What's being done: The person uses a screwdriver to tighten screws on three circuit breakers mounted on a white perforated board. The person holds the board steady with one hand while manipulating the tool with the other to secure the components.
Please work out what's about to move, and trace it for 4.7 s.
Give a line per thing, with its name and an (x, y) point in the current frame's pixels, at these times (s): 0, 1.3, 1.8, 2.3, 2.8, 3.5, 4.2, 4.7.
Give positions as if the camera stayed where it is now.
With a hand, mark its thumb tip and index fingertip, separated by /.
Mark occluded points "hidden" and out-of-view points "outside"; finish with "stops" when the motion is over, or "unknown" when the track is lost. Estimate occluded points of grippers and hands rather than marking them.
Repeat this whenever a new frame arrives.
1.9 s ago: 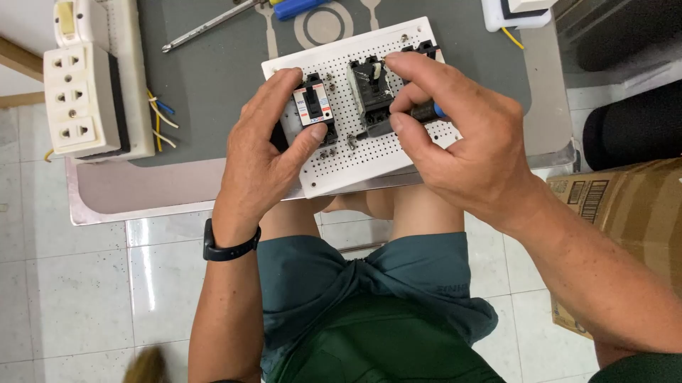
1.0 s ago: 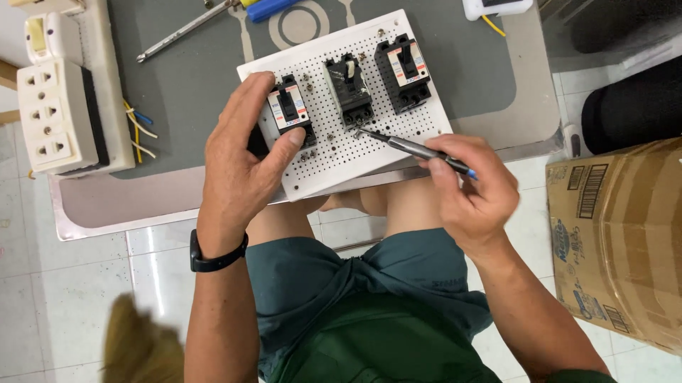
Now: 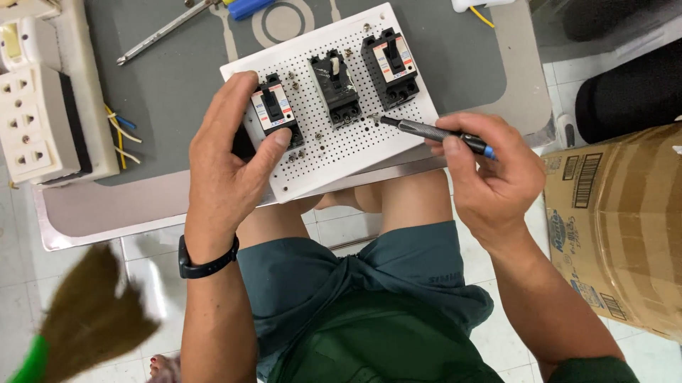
black precision screwdriver with blue cap: (437, 134) (396, 154) (393, 154) (393, 156) (397, 151) (382, 147) (349, 139) (329, 142)
right hand: (453, 134)/(447, 124) (415, 154)/(421, 137) (408, 155)/(413, 139) (411, 158)/(416, 138) (415, 152)/(423, 128) (397, 137)/(396, 119) (361, 124)/(343, 108) (346, 118)/(316, 112)

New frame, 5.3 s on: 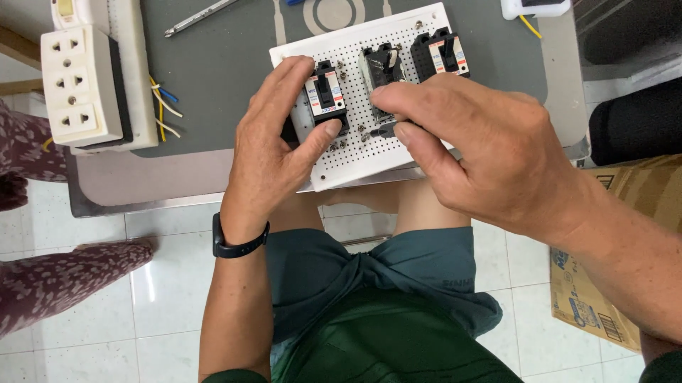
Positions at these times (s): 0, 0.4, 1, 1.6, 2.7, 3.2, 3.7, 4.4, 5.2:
black precision screwdriver with blue cap: (388, 130) (381, 135) (373, 137) (381, 133) (383, 132) (433, 95) (402, 99) (432, 92) (433, 103)
right hand: (409, 109)/(383, 102) (404, 120)/(376, 110) (394, 122)/(367, 116) (403, 109)/(377, 98) (405, 108)/(380, 96) (466, 66)/(432, 44) (425, 79)/(390, 57) (453, 77)/(443, 36) (454, 78)/(442, 35)

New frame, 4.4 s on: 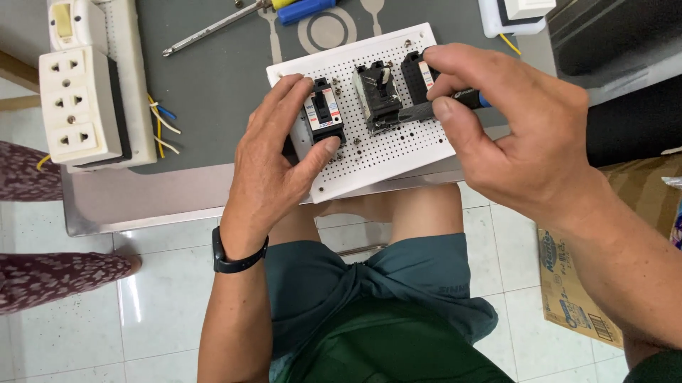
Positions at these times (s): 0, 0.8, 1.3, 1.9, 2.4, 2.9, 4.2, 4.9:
black precision screwdriver with blue cap: (426, 110) (427, 120) (431, 105) (430, 122) (427, 108) (431, 92) (380, 138) (379, 137)
right hand: (445, 95)/(436, 58) (446, 96)/(434, 57) (451, 75)/(443, 44) (452, 95)/(442, 65) (442, 80)/(439, 54) (435, 51)/(442, 22) (391, 111)/(373, 87) (392, 112)/(372, 86)

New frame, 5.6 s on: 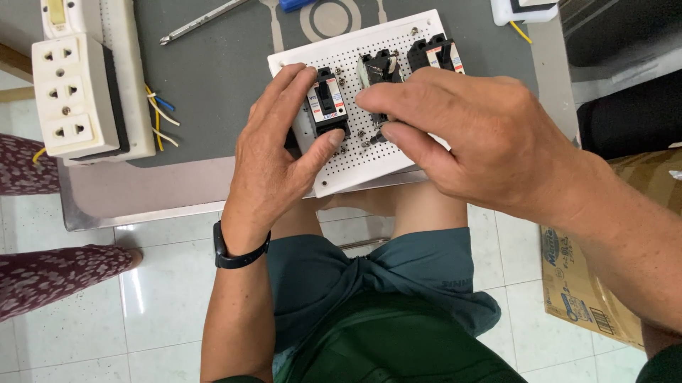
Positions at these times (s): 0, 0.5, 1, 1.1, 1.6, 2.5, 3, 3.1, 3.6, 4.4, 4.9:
black precision screwdriver with blue cap: (379, 136) (375, 139) (371, 141) (371, 140) (386, 127) (374, 115) (379, 119) (373, 134) (382, 129) (416, 109) (401, 111)
right hand: (389, 119)/(369, 101) (373, 126)/(337, 134) (373, 129)/(349, 124) (374, 124)/(348, 115) (384, 124)/(350, 91) (370, 108)/(345, 86) (373, 121)/(341, 85) (383, 124)/(345, 103) (380, 105)/(385, 78) (391, 125)/(456, 86) (384, 127)/(438, 87)

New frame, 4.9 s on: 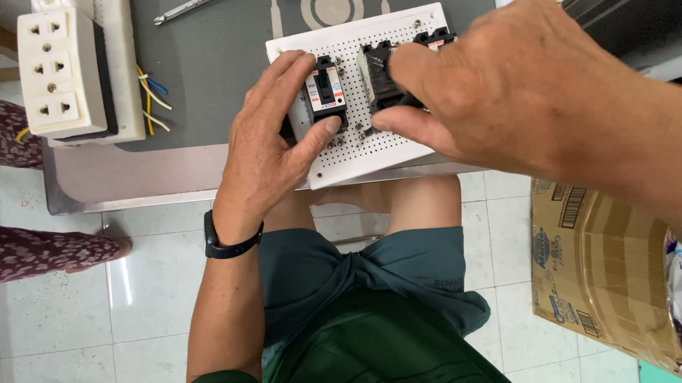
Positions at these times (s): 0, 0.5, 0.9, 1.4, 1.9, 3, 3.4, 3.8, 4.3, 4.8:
black precision screwdriver with blue cap: (403, 103) (393, 112) (413, 110) (394, 256) (542, 238) (575, 77) (573, 58) (577, 50) (565, 57) (572, 59)
white perforated board with three circuit breakers: (371, 96) (377, 99) (378, 91) (379, 84) (429, 96) (421, 120) (413, 122) (413, 124) stops
left hand: (332, 120)/(309, 59) (333, 115)/(313, 60) (349, 125)/(316, 41) (330, 111)/(309, 37) (370, 152)/(370, 79) (369, 158)/(359, 74) (363, 157)/(345, 64) (363, 159)/(342, 62) stops
right hand: (385, 120)/(442, 80) (413, 109)/(424, 80) (395, 108)/(398, 95) (415, 236)/(403, 244) (569, 236)/(572, 232) (563, 66)/(577, 60) (560, 62)/(563, 32) (545, 51)/(574, 34) (522, 62)/(553, 66) (574, 54)/(535, 2)

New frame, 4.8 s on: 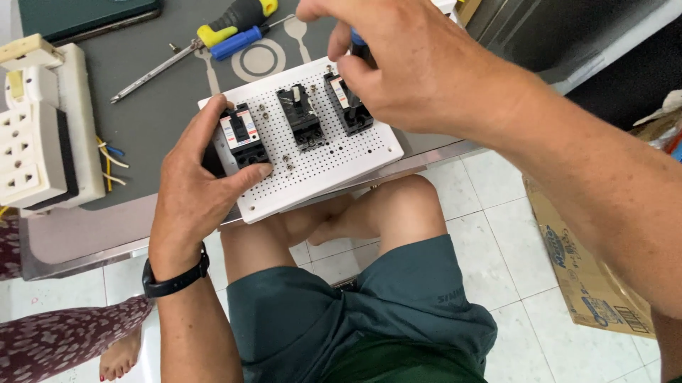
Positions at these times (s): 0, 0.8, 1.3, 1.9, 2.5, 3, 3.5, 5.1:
black precision screwdriver with blue cap: (359, 49) (356, 44) (346, 56) (364, 45) (354, 46) (358, 52) (360, 43) (357, 48)
right hand: (357, 45)/(310, 18) (349, 39)/(306, 9) (326, 50)/(322, 54) (354, 51)/(350, 41) (339, 42)/(348, 41) (340, 61)/(325, 31) (355, 47)/(315, 24) (351, 60)/(336, 33)

